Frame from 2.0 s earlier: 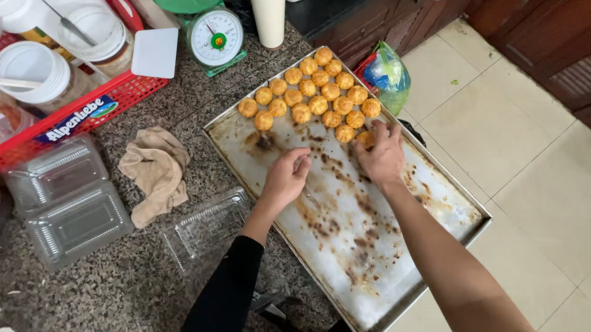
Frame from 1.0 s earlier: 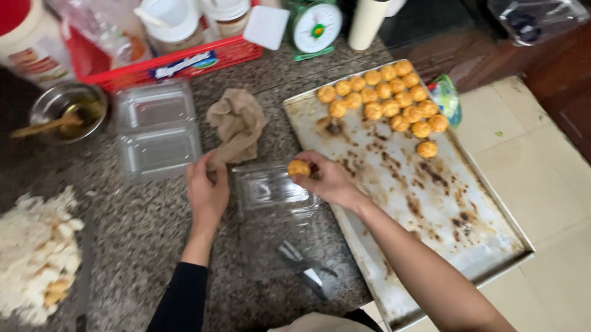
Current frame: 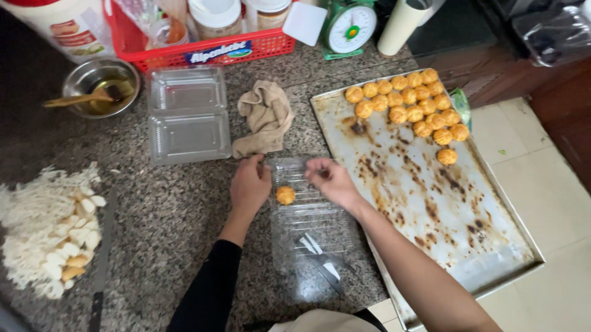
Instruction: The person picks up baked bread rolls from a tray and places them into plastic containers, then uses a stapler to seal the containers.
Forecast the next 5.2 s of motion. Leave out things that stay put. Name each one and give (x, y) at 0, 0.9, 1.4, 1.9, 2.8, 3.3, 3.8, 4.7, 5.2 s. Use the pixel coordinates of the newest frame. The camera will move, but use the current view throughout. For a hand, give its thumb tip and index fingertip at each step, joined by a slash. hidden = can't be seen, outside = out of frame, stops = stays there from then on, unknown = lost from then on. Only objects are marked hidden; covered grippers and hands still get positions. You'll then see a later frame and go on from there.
clear plastic clamshell container: (309, 221) (314, 211) (314, 211) (309, 213) (330, 193) (330, 193) (321, 209) (326, 198) (326, 198)
golden bread roll: (364, 109) (372, 112) (321, 160) (309, 192) (316, 190) stops
golden bread roll: (447, 157) (447, 157) (447, 157) (447, 157) (447, 157) (441, 145) (335, 185) (339, 190) (339, 190)
golden bread roll: (354, 94) (354, 94) (354, 94) (354, 94) (354, 94) (354, 94) (354, 94) (354, 94) (367, 90)
left hand: (269, 168)/(264, 157) (316, 130)/(314, 124) (281, 150)/(278, 141) (279, 166)/(273, 152) (396, 142)/(395, 133) (371, 137)/(369, 128) (310, 170)/(308, 161) (329, 129)/(325, 122) (322, 121)/(320, 115)
right hand: (308, 175)/(307, 167) (365, 119)/(380, 102) (317, 170)/(315, 151) (308, 206)/(304, 179) (450, 160)/(478, 142) (439, 146)/(450, 136) (338, 195)/(334, 175) (372, 106)/(377, 90) (364, 99)/(373, 82)

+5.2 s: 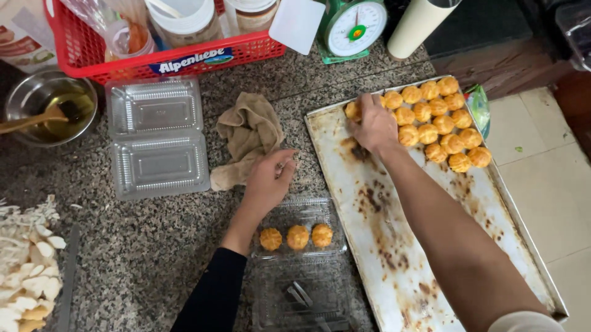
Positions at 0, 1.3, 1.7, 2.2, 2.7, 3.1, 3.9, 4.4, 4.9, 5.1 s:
clear plastic clamshell container: (297, 256) (287, 269) (291, 260) (291, 260) (291, 260) (286, 255) (289, 261) (294, 250) stops
golden bread roll: (354, 110) (256, 229) (258, 225) (261, 221) stops
golden bread roll: (408, 136) (408, 136) (408, 136) (402, 138) (367, 149) (287, 210) (282, 218) stops
golden bread roll: (376, 121) (376, 121) (376, 121) (376, 121) (376, 121) (376, 121) (376, 121) (376, 121) (381, 134) (380, 135)
left hand: (294, 162)/(293, 151) (239, 225)/(233, 210) (290, 192)/(288, 179) (332, 169)/(330, 156) (282, 167)/(280, 157) (243, 203)/(241, 193) (255, 206)/(252, 195) (312, 157)/(310, 147) (372, 107)/(377, 84) (371, 108)/(389, 81)
right hand: (350, 123)/(361, 103) (256, 235)/(274, 224) (371, 182)/(377, 177) (396, 152)/(409, 123) (360, 155)/(374, 140) (276, 221)/(295, 206) (278, 225)/(292, 212) (375, 139)/(380, 111) (377, 135)/(394, 117) (379, 146)/(386, 114)

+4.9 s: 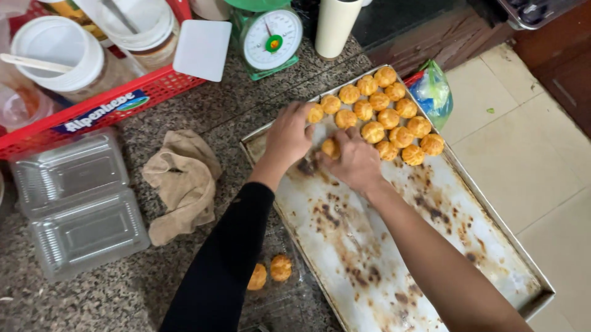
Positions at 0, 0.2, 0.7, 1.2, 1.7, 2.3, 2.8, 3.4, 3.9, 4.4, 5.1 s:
clear plastic clamshell container: (272, 286) (272, 286) (272, 286) (272, 286) (272, 286) (272, 286) (258, 289) (260, 302) outside outside outside
golden bread roll: (225, 296) (225, 296) (225, 296) (225, 296) (225, 296) (225, 296) (225, 296) (225, 296) (208, 320) outside outside
golden bread roll: (257, 276) (257, 276) (257, 276) (257, 276) (257, 276) (257, 276) (257, 276) (257, 276) (239, 314) outside hidden
golden bread roll: (281, 267) (281, 267) (281, 267) (281, 267) (281, 267) (281, 267) (281, 267) (281, 267) (267, 317) outside hidden
golden bread roll: (221, 269) (221, 269) (221, 269) (221, 269) (221, 269) (221, 269) (221, 269) (221, 269) (213, 290) (208, 319) outside
golden bread roll: (242, 258) (242, 258) (242, 258) (242, 258) (242, 258) (242, 258) (242, 258) (242, 258) (238, 292) (232, 328) outside
golden bread roll: (330, 148) (328, 149) (325, 168) (282, 213) (267, 225) (273, 232) (275, 234) (275, 234) (275, 275) (273, 317) outside
golden bread roll: (314, 113) (318, 113) (295, 159) (264, 213) (250, 231) (259, 238) (260, 241) (260, 241) (259, 277) (256, 314) hidden
left hand: (311, 126)/(311, 104) (312, 127)/(322, 97) (302, 172)/(295, 151) (263, 237)/(257, 209) (243, 258)/(235, 223) (255, 260)/(249, 244) (236, 270)/(232, 256) outside outside outside outside
right hand: (321, 155)/(335, 132) (324, 166)/(325, 132) (323, 185)/(324, 158) (282, 242)/(276, 207) (264, 259)/(259, 223) (275, 259)/(273, 237) (282, 254)/(277, 234) (337, 255)/(319, 259) outside outside outside

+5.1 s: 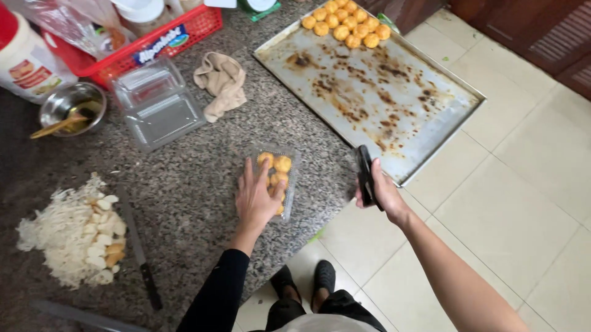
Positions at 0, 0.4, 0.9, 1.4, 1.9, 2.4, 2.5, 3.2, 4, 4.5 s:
clear plastic clamshell container: (274, 183) (318, 188) (320, 190) (319, 191) (317, 189) (316, 189) stops
black stapler: (367, 177) (362, 207) (350, 208) (345, 208) (342, 207) (351, 198) (350, 198) (353, 199) (350, 170) (345, 171)
golden bread roll: (266, 160) (312, 163) (314, 165) (314, 166) (312, 165) (310, 163) stops
golden bread roll: (283, 163) (329, 172) (331, 174) (330, 175) (328, 174) (328, 172) stops
golden bread roll: (280, 179) (319, 187) (322, 189) (321, 190) (319, 189) stops
golden bread roll: (279, 209) (310, 216) (311, 217) (309, 218) (308, 218) (310, 213) stops
left hand: (285, 183)/(267, 158) (324, 191)/(314, 162) (323, 193)/(316, 165) (323, 193)/(316, 166) (323, 193)/(315, 166) (319, 190)/(311, 164) stops
right hand: (381, 159)/(358, 181) (371, 193)/(366, 221) (358, 199)/(362, 223) (352, 200)/(359, 223) (352, 201)/(357, 221) (353, 214)/(354, 207) (353, 212)/(353, 204) (355, 217)/(348, 212) (333, 189)/(341, 187) (331, 189)/(337, 187)

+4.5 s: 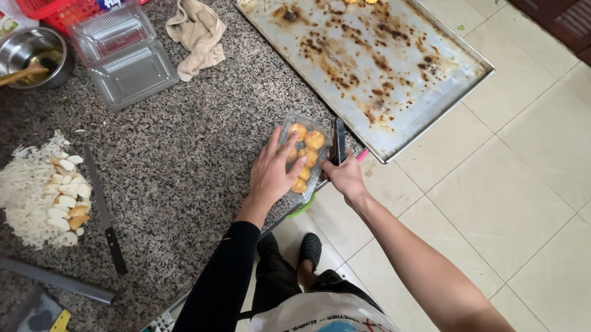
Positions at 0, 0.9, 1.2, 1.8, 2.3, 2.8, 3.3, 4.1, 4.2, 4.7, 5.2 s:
clear plastic clamshell container: (301, 157) (291, 156) (292, 146) (301, 147) (304, 146) (305, 146) (302, 145) (272, 178) (267, 180) stops
black stapler: (338, 142) (368, 147) (362, 149) (344, 193) (334, 198) (331, 195) (332, 198) (366, 167) (364, 166) (347, 186) (330, 194)
golden bread roll: (297, 131) (286, 133) (270, 132) (277, 136) (279, 136) (281, 135) (279, 135) (290, 159) (290, 169) (295, 180) (297, 190)
golden bread roll: (291, 153) (280, 154) (282, 151) (292, 153) (295, 153) (296, 152) (293, 152) (268, 168) (266, 172) hidden hidden
golden bread roll: hidden (277, 176) (295, 170) (307, 170) (311, 169) (312, 169) (308, 168) (246, 176) (244, 175) (248, 170) (254, 168)
golden bread roll: (314, 139) (304, 137) (287, 123) (292, 125) (294, 124) (296, 124) (294, 124) (297, 176) (291, 188) (290, 197) (289, 205)
golden bread roll: (308, 157) (300, 154) (298, 137) (305, 138) (307, 136) (309, 136) (307, 136) (278, 184) (272, 191) (273, 195) hidden
golden bread roll: (298, 185) (295, 183) (315, 162) (325, 159) (329, 157) (330, 158) (327, 157) (250, 197) (239, 196) (238, 189) (241, 185)
golden bread roll: (303, 172) (296, 170) (307, 151) (317, 151) (320, 149) (321, 148) (317, 149) (262, 191) (253, 193) (252, 190) (251, 188)
left hand: (304, 160)/(295, 131) (277, 159)/(262, 159) (288, 166)/(280, 175) (314, 189)/(315, 192) (317, 185)/(319, 190) (318, 185)/(321, 190) (313, 184)/(315, 189) (225, 179)/(223, 179) (240, 160)/(238, 156) (306, 163)/(305, 168) (309, 178)/(312, 178)
right hand: (320, 161)/(327, 159) (348, 159)/(347, 140) (348, 159)/(347, 162) (356, 183)/(348, 207) (343, 193)/(343, 217) (340, 190)/(343, 216) (328, 206)/(339, 205) (356, 173)/(354, 184) (354, 171)/(351, 173) (356, 172)/(351, 199) (339, 186)/(346, 207)

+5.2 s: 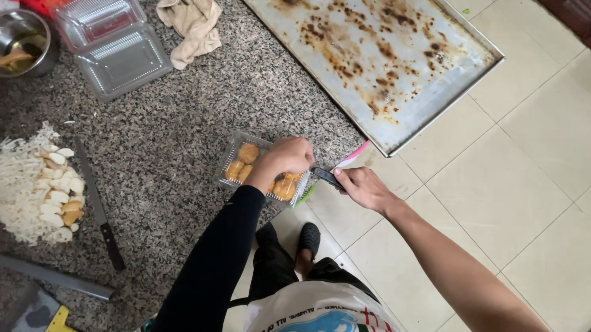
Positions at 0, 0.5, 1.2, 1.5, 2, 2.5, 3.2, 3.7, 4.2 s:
clear plastic clamshell container: (263, 170) (261, 172) (261, 170) (261, 167) (253, 162) (235, 148) (249, 148) (180, 160) outside
black stapler: (327, 178) (321, 180) (319, 184) (316, 181) (352, 142) (303, 131) hidden hidden (301, 155)
golden bread roll: (293, 175) (290, 178) (290, 176) (289, 174) (273, 148) (213, 129) (228, 117) (164, 142) outside
golden bread roll: hidden hidden hidden hidden hidden (226, 151) (234, 147) (169, 169) outside
golden bread roll: (248, 153) (246, 155) (246, 152) (245, 149) (241, 161) (236, 172) (239, 178) (174, 198) outside
golden bread roll: (284, 190) (282, 192) (282, 190) (280, 187) (277, 168) (232, 122) (255, 113) (190, 124) outside
golden bread roll: hidden hidden hidden hidden (255, 172) (243, 139) (260, 139) (195, 145) outside
golden bread roll: (235, 171) (232, 172) (232, 169) (231, 166) (222, 180) (260, 166) (267, 176) (199, 181) outside
golden bread roll: (246, 173) (243, 176) (244, 173) (243, 170) (237, 175) (252, 153) (264, 160) (197, 164) outside
left hand: (304, 162)/(308, 162) (303, 166)/(304, 169) (303, 162)/(307, 165) (301, 159)/(305, 162) (268, 145)/(255, 132) (229, 147)/(214, 149) (229, 151)/(214, 129) (143, 170)/(169, 158) outside
right hand: (336, 170)/(342, 191) (329, 172)/(337, 193) (327, 177)/(336, 198) (323, 175)/(338, 198) (340, 153)/(333, 151) (301, 148)/(313, 124) (288, 132)/(285, 140) (239, 139)/(230, 149) outside

